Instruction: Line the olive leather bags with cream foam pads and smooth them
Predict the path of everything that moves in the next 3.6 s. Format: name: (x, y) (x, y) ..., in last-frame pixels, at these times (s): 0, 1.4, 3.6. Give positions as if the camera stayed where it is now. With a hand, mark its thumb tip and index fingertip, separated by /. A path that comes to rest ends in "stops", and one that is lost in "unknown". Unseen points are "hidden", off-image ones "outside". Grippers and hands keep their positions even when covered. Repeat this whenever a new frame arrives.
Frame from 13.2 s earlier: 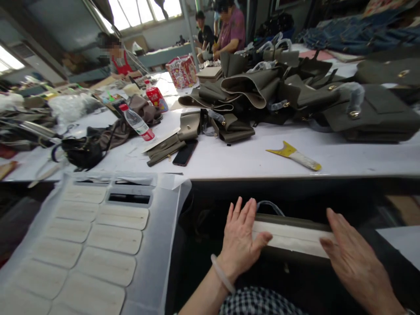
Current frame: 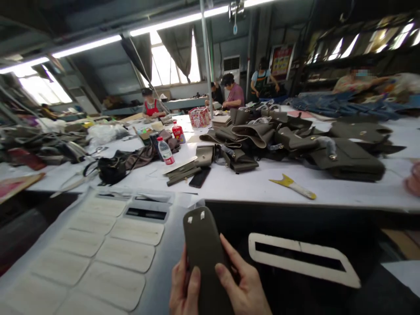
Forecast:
olive leather bag: (205, 258) (239, 276) hidden
left hand: (190, 268)/(184, 252) (229, 260)/(227, 257) unknown
right hand: (218, 265)/(217, 236) (248, 254)/(248, 272) unknown

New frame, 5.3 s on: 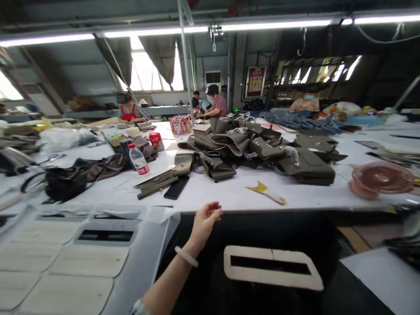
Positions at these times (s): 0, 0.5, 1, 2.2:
olive leather bag: (220, 168) (217, 166) (220, 170) (181, 199)
olive leather bag with clasp: hidden hidden (228, 143) (217, 169)
left hand: (221, 207)/(218, 203) (208, 160)/(204, 163) (203, 151)/(201, 162) (145, 176)/(144, 194)

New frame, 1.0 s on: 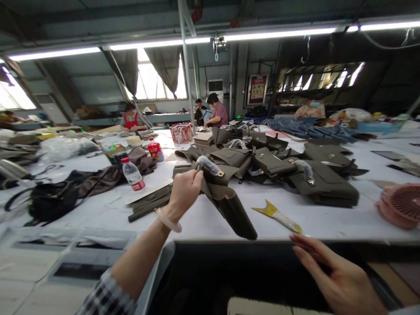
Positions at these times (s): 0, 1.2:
olive leather bag: (222, 198) (155, 277)
olive leather bag with clasp: (231, 163) (218, 200)
left hand: (202, 172)/(199, 185) (118, 223)/(118, 245)
right hand: (286, 243)/(282, 230) (212, 225)/(208, 207)

